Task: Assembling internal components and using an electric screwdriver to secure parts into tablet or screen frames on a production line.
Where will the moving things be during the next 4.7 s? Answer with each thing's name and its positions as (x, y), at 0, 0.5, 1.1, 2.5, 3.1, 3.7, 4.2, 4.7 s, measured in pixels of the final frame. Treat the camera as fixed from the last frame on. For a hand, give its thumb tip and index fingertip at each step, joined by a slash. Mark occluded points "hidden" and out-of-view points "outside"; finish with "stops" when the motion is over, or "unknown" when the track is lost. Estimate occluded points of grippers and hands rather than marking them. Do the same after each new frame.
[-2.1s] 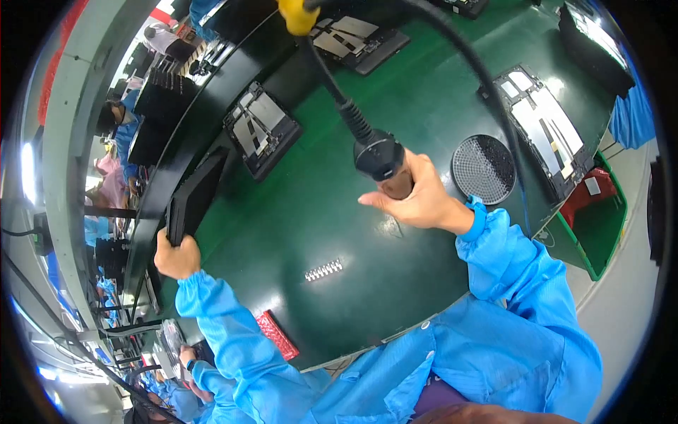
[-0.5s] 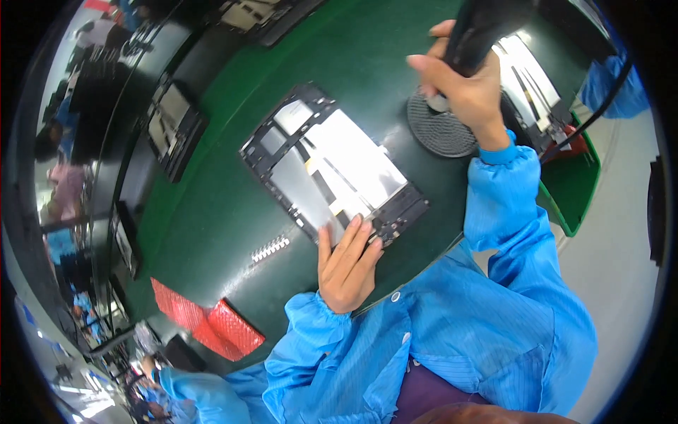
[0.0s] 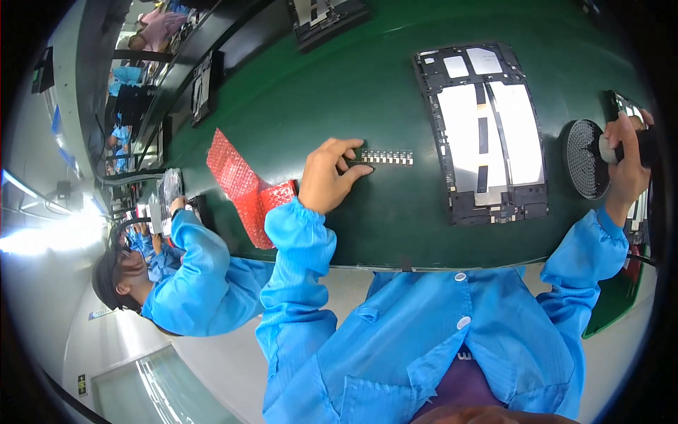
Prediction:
black electric screwdriver: (634, 148) hidden (628, 115) (470, 23) (478, 25) hidden hidden hidden
strip of small circuit boards: (383, 157) (394, 163) hidden (397, 155) stops
left hand: (364, 166)/(360, 148) (372, 169)/(364, 164) (422, 130)/(421, 127) (442, 113)/(428, 98) (436, 115)/(428, 100) (437, 128)/(416, 65) (440, 140)/(422, 76) (437, 116)/(425, 74)

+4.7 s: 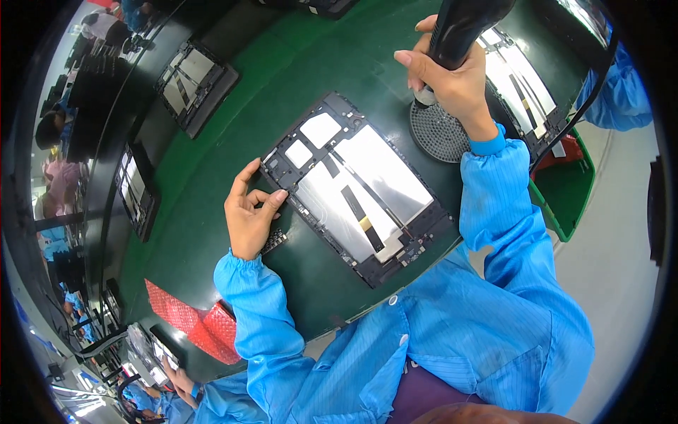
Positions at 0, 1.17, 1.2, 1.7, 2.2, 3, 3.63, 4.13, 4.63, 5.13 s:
black electric screwdriver: (461, 32) (254, 142) (254, 139) (271, 150) (421, 86) (467, 93) (453, 104) (455, 96) (503, 72) (468, 40)
black tablet frame with silver panel: (355, 189) (355, 189) (355, 189) (355, 189) (365, 188) (235, 94) (186, 96) stops
black tablet frame with silver panel: (196, 87) (196, 87) (196, 87) (196, 87) (196, 87) (196, 87) (148, 145) (151, 160) (215, 204) (336, 176)
left hand: (284, 192)/(259, 160) (301, 189)/(283, 163) (301, 188)/(282, 162) (299, 188)/(280, 161) (407, 267)/(403, 243) (269, 140)/(259, 117) (182, 153)/(170, 133) (165, 194)/(156, 180) (216, 261)/(194, 264) (403, 257)/(379, 200)
right hand: (404, 54)/(413, 27) (240, 206)/(225, 167) (240, 205)/(225, 166) (252, 218)/(235, 192) (356, 96)/(361, 16) (378, 127)/(398, 75) (375, 140)/(391, 93) (374, 137)/(388, 92) (400, 107)/(422, 59) (405, 72)/(412, 31)

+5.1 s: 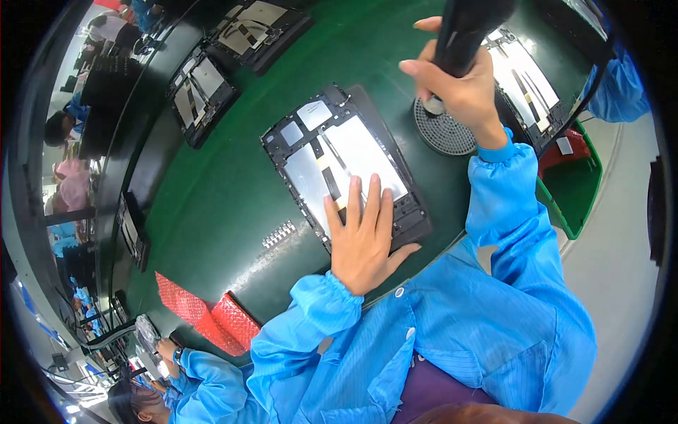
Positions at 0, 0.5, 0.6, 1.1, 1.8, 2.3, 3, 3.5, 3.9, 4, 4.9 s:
black electric screwdriver: (466, 34) (471, 35) (487, 34) (475, 31) (495, 53) (486, 61) (436, 64) (276, 101) (236, 112) (236, 115) (241, 118)
black tablet frame with silver panel: (344, 170) (354, 160) (357, 160) (358, 155) (347, 172) stops
strip of small circuit boards: (279, 234) (279, 234) (279, 234) (279, 234) (292, 235) (303, 236) (289, 224) stops
left hand: (409, 250)/(385, 193) (421, 237)/(413, 195) (425, 233)/(417, 193) (433, 210)/(416, 171) (320, 226)/(306, 208) (285, 251)/(279, 246) (284, 217)/(283, 211) (292, 177)/(291, 174) stops
right hand: (406, 66)/(413, 27) (408, 64)/(414, 30) (420, 65)/(428, 35) (422, 61)/(428, 33) (449, 60)/(455, 25) (428, 75)/(436, 38) (380, 89)/(383, 40) (254, 156)/(237, 110) (224, 171)/(210, 136) (223, 173)/(209, 139) (230, 175)/(219, 145)

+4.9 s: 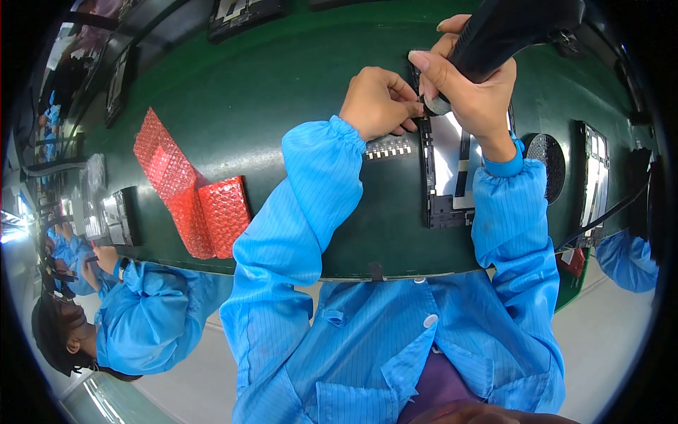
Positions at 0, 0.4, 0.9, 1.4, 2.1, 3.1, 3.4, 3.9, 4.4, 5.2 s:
black electric screwdriver: (500, 40) (498, 49) (627, 176) (609, 156) (625, 174) (492, 28) (487, 31) (511, 43) (511, 44) (489, 36)
black tablet frame with silver panel: (450, 151) (450, 151) (450, 151) (450, 151) (449, 137) (458, 134) (456, 134) (460, 161) (460, 161) (461, 144)
left hand: (416, 108)/(412, 106) (416, 106)/(413, 105) (411, 109)/(399, 100) (431, 23)/(427, 28) (443, 233)/(462, 200) (466, 231)/(480, 192) (466, 232)/(480, 192) (430, 133)/(421, 116) (425, 128)/(418, 121) (465, 245)/(468, 215)
right hand: (418, 58)/(436, 26) (412, 67)/(430, 36) (593, 152)/(610, 136) (565, 135)/(583, 122) (587, 145)/(603, 128) (419, 45)/(435, 19) (414, 50)/(429, 24) (420, 61)/(441, 24) (414, 67)/(436, 24) (419, 53)/(434, 27)

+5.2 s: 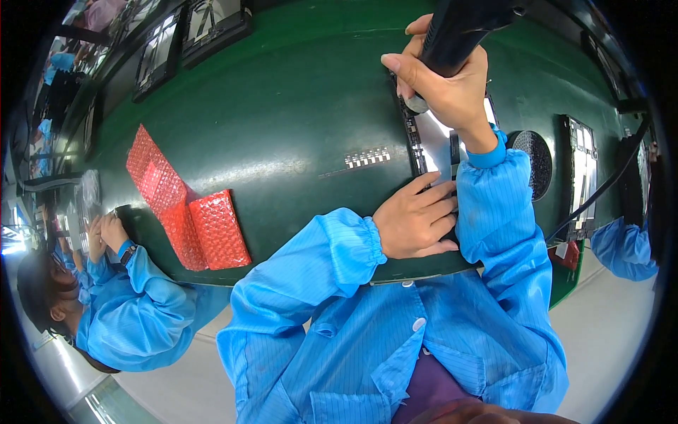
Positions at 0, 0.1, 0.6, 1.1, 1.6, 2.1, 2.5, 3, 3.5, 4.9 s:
black electric screwdriver: (458, 37) (457, 38) (486, 32) (556, 142) (523, 135) (509, 119) (621, 151) (596, 142) (590, 137) (601, 166)
black tablet frame with silver panel: (440, 146) (439, 147) (428, 140) outside (201, 24) stops
black tablet frame with silver panel: (216, 30) (216, 30) (216, 30) (216, 30) (190, 29) (177, 29) (460, 105) (464, 143) (469, 144) (446, 148)
strip of small circuit boards: (367, 158) (367, 158) (367, 158) (367, 158) (367, 158) (367, 158) (367, 158) (367, 158) (367, 158) (352, 168)
left hand: (451, 246)/(453, 217) (451, 249)/(453, 219) (448, 222)/(455, 201) (323, 50)/(329, 39) (181, 68)/(180, 58) (134, 63)/(129, 53) (356, 143)/(358, 88) (425, 238)/(431, 205) (443, 236)/(449, 210) (330, 173)/(321, 166)
right hand: (389, 61)/(403, 34) (388, 64)/(402, 35) (403, 52)/(421, 19) (486, 140)/(511, 111) (464, 157)/(481, 114) (450, 138)/(480, 107) (580, 122)/(597, 115) (558, 121)/(574, 111) (553, 121)/(569, 111) (574, 138)/(591, 127)

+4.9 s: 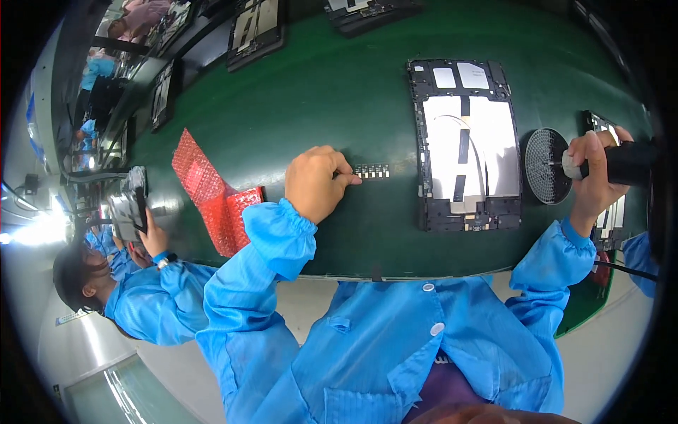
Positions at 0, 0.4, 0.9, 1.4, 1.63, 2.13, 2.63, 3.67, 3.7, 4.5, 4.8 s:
black electric screwdriver: (620, 164) (607, 140) (543, 66) (477, 36) (477, 38) (477, 42) (627, 137) (604, 129) (604, 129) (488, 33) (487, 31)
left hand: (352, 175)/(343, 168) (407, 123)/(405, 120) (427, 116)/(424, 111) (422, 116)/(415, 108) (420, 116)/(416, 109) (424, 111)/(418, 110) (417, 118)/(401, 109) (409, 118)/(396, 112) (409, 118)/(396, 113) (432, 110)/(431, 115) (435, 108)/(433, 114)
right hand: (589, 134)/(608, 120) (561, 119)/(586, 85) (467, 70)/(489, 26) (402, 66)/(416, 30) unknown

